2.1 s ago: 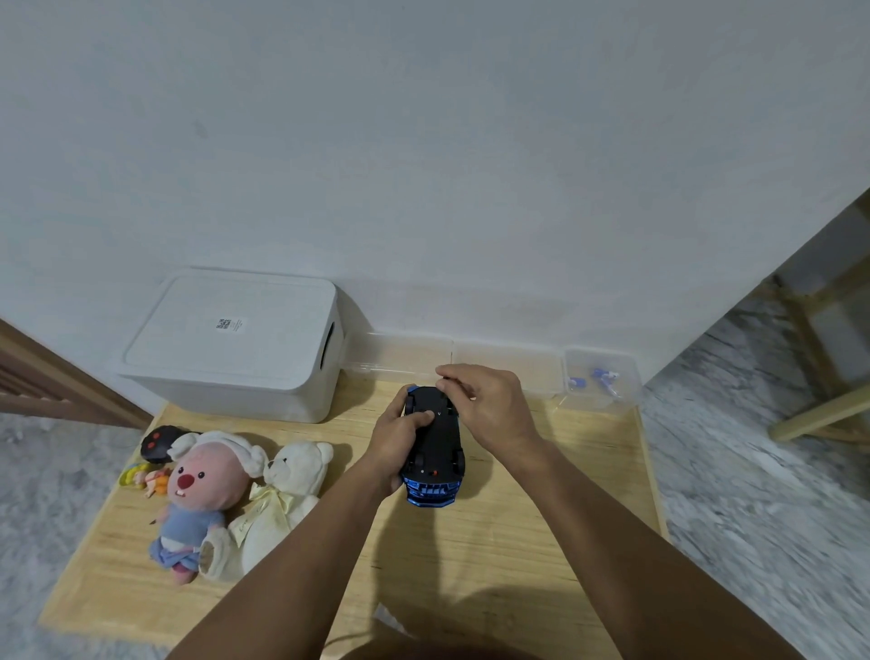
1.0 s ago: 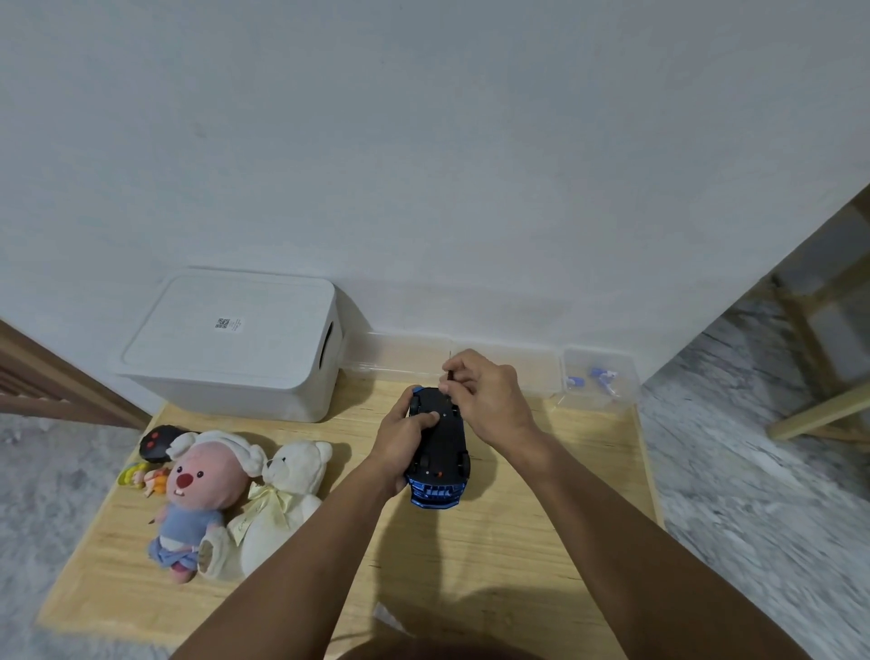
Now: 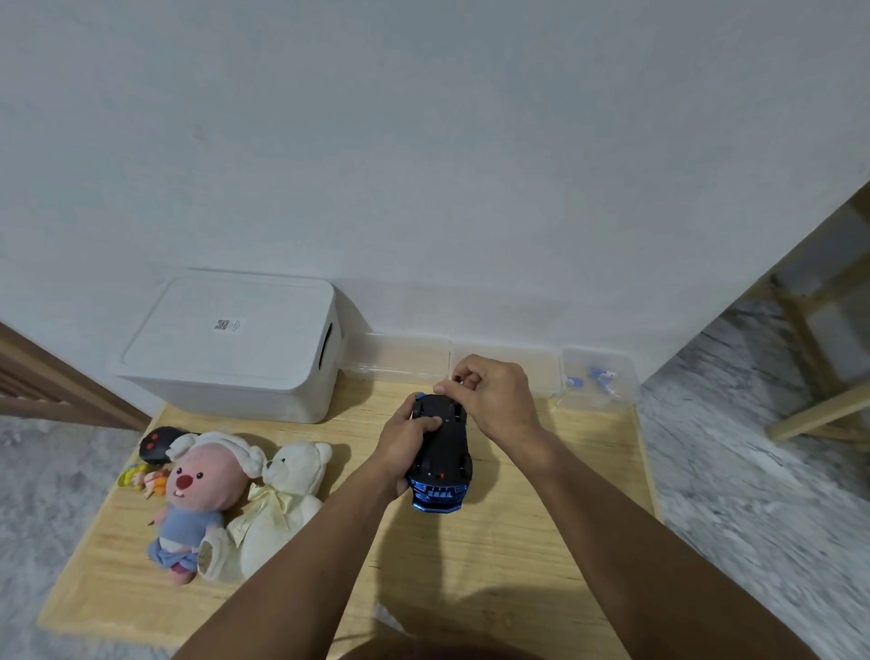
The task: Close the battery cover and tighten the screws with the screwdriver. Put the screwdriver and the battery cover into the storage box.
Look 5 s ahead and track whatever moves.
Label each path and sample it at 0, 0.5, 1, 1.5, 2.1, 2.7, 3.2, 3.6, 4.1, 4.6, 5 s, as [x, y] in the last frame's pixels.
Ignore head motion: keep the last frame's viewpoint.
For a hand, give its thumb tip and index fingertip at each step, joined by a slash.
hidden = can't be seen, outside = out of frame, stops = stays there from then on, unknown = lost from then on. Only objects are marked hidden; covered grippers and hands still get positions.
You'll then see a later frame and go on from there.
small screwdriver: [455, 381] [472, 389] [447, 420] [458, 416] [469, 428] [471, 418] [446, 354] [437, 364] [427, 391] [434, 389] [447, 378]
left hand: [438, 424]/[445, 405] [410, 432]/[432, 418] [413, 414]/[428, 424] [434, 432]/[418, 421] [430, 443]/[419, 426] [400, 428]/[390, 416] [391, 383]/[384, 355] [384, 382]/[387, 351] [386, 370]/[395, 344] [372, 367]/[396, 343] [382, 363]/[383, 344]
right hand: [435, 384]/[452, 384] [474, 378]/[485, 386] [451, 434]/[450, 429] [454, 433]/[451, 431] [458, 445]/[457, 438] [471, 431]/[469, 428] [455, 363]/[451, 358] [452, 374]/[437, 362] [447, 406]/[435, 378] [448, 407]/[440, 377] [454, 382]/[451, 390]

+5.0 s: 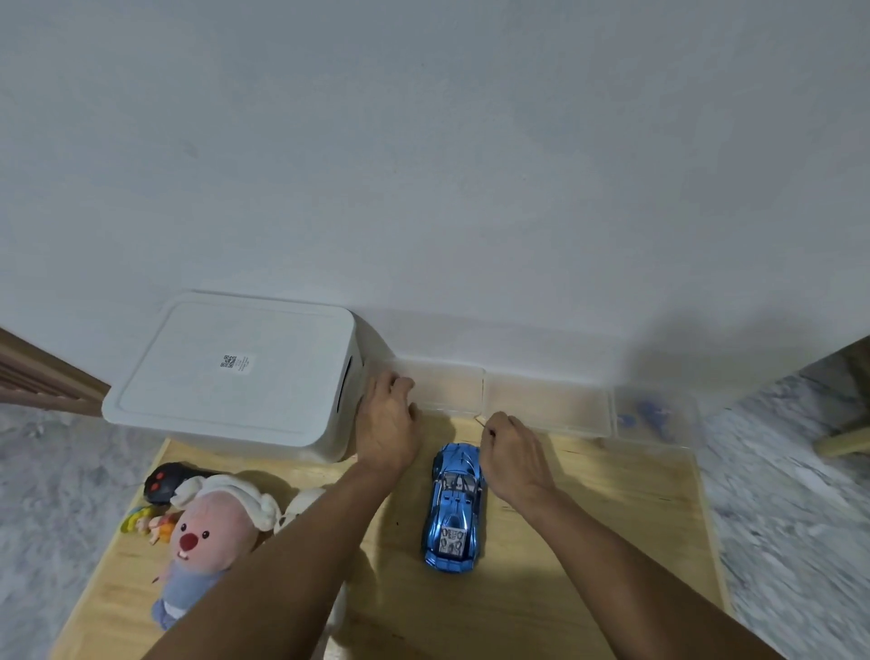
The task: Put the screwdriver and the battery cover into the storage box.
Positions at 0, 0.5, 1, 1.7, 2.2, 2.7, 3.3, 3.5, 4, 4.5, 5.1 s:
small screwdriver: [481, 422] [445, 402] [446, 386] [452, 409] [449, 400] [420, 383] stops
clear plastic hinged case: [438, 389] [420, 386] [411, 381] [422, 386] [420, 386] [423, 387] [428, 387] [431, 393] stops
left hand: [408, 401]/[409, 378] [386, 407]/[404, 400] [383, 405]/[394, 402] [389, 392]/[395, 380] [383, 386]/[398, 379] [399, 417]/[378, 397] [426, 447]/[395, 387] [436, 443]/[412, 381] [455, 446]/[465, 382] [450, 446]/[467, 383] [469, 439]/[460, 372]
right hand: [490, 427]/[485, 434] [486, 450]/[475, 426] [452, 392]/[459, 382] [461, 413]/[449, 405] [454, 416]/[462, 400] [474, 404]/[479, 386] [476, 446]/[454, 413] [491, 431]/[486, 391] [515, 436]/[539, 393] [551, 422]/[592, 393] [559, 436]/[608, 401]

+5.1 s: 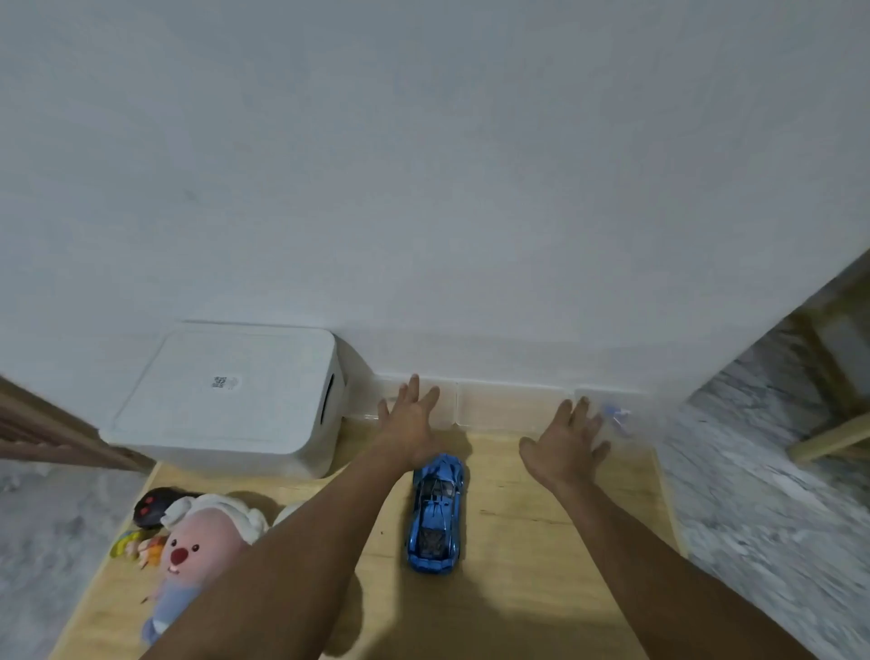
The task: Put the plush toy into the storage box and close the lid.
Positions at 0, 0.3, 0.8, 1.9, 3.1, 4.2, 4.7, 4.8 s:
white storage box lid: [223, 384] [223, 384] [223, 384] [205, 376] [607, 589] [614, 623] stops
left hand: [443, 444]/[433, 384] [367, 382]/[373, 363] [156, 426]/[97, 452] [140, 417]/[91, 426] [507, 630]/[503, 634] [379, 658]/[374, 652] [191, 583]/[178, 557] [194, 576]/[177, 552]
right hand: [526, 437]/[569, 402] [420, 415]/[428, 398] [279, 436]/[296, 435] [272, 414]/[277, 406] outside [548, 619]/[540, 591] [324, 581]/[337, 566] [296, 580]/[318, 558]

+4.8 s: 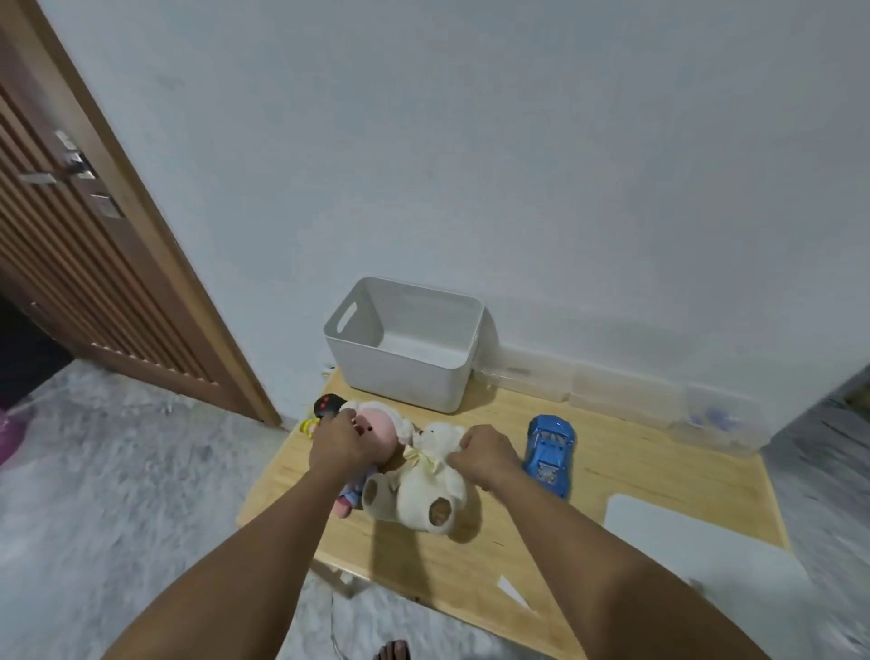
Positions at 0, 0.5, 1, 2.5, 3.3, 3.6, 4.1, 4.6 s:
pink plush toy in blue dress: [370, 442] [372, 442] [334, 340] [378, 329] [380, 337] stops
white teddy bear: [424, 480] [429, 481] [451, 350] [425, 356] [430, 342] stops
black remote with red buttons: [329, 407] [329, 407] [329, 407] [329, 407] [326, 404] [332, 405] [319, 387] [380, 311]
small yellow and orange doll: [310, 426] [310, 426] [310, 426] [310, 426] [318, 426] [310, 418] [311, 431] [307, 339]
left hand: [374, 440]/[358, 426] [383, 449]/[368, 414] [355, 325]/[353, 309] [369, 290]/[363, 285] [329, 419]/[301, 425] [317, 423]/[304, 415] [318, 437]/[312, 427] [318, 351]/[309, 332]
right hand: [448, 458]/[460, 453] [402, 467]/[458, 440] [433, 332]/[454, 316] [412, 317]/[417, 309] [341, 416]/[339, 399] [351, 415]/[347, 393] [323, 403]/[322, 373] [374, 332]/[380, 288]

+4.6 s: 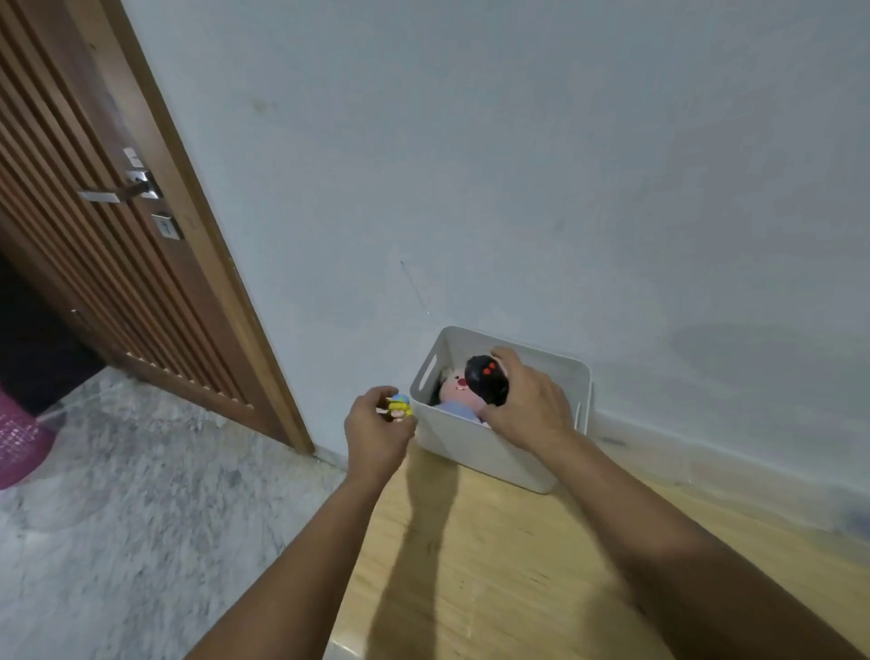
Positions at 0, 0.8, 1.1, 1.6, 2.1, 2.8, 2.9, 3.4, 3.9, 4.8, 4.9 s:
white storage box lid: outside outside outside outside outside outside outside outside outside [652, 423] [602, 402]
black remote with red buttons: [487, 380] [517, 427] [522, 425] [521, 425] [524, 425] [524, 422] [524, 422] [524, 422] [524, 422] hidden hidden
small yellow and orange doll: [398, 407] [459, 338] [485, 359] [498, 384] [498, 387] [493, 389] [493, 389] [493, 389] [493, 389] hidden hidden
left hand: [411, 423]/[400, 397] [471, 346]/[460, 330] [490, 369]/[485, 355] [510, 383]/[505, 367] [498, 371]/[498, 365] [665, 419]/[670, 411] [721, 466]/[721, 456] outside/[765, 659] outside [540, 364]/[531, 363] [498, 354]/[496, 346]
right hand: [483, 408]/[490, 353] [525, 424]/[521, 410] [548, 428]/[537, 403] [547, 428]/[535, 404] [554, 428]/[537, 399] [749, 480]/[724, 461] [800, 531]/[777, 508] outside outside [737, 436]/[724, 438] [685, 421]/[676, 420]

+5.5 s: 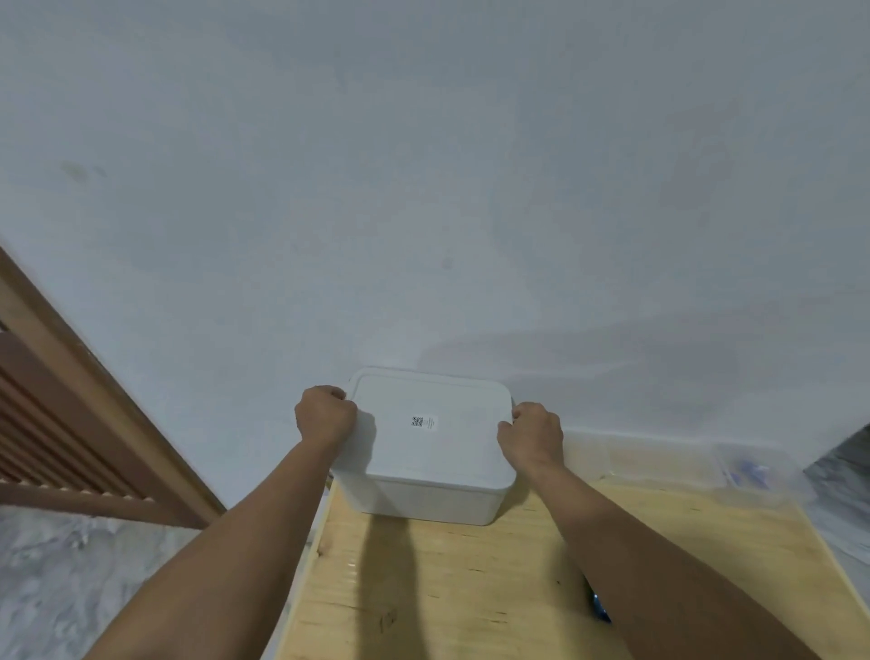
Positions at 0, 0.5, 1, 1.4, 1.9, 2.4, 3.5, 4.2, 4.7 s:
left hand: [339, 413]/[352, 405] [381, 398]/[371, 376] [401, 406]/[379, 372] [400, 406]/[379, 372] [400, 408]/[380, 374] [399, 411]/[387, 406] [571, 604]/[541, 540] outside/[532, 623] outside/[531, 642]
right hand: [510, 426]/[510, 430] [467, 411]/[489, 380] [449, 413]/[479, 382] [448, 415]/[478, 383] [455, 418]/[492, 403] [472, 425]/[490, 393] [665, 588]/[663, 550] [655, 651]/[628, 615] outside/[647, 630]

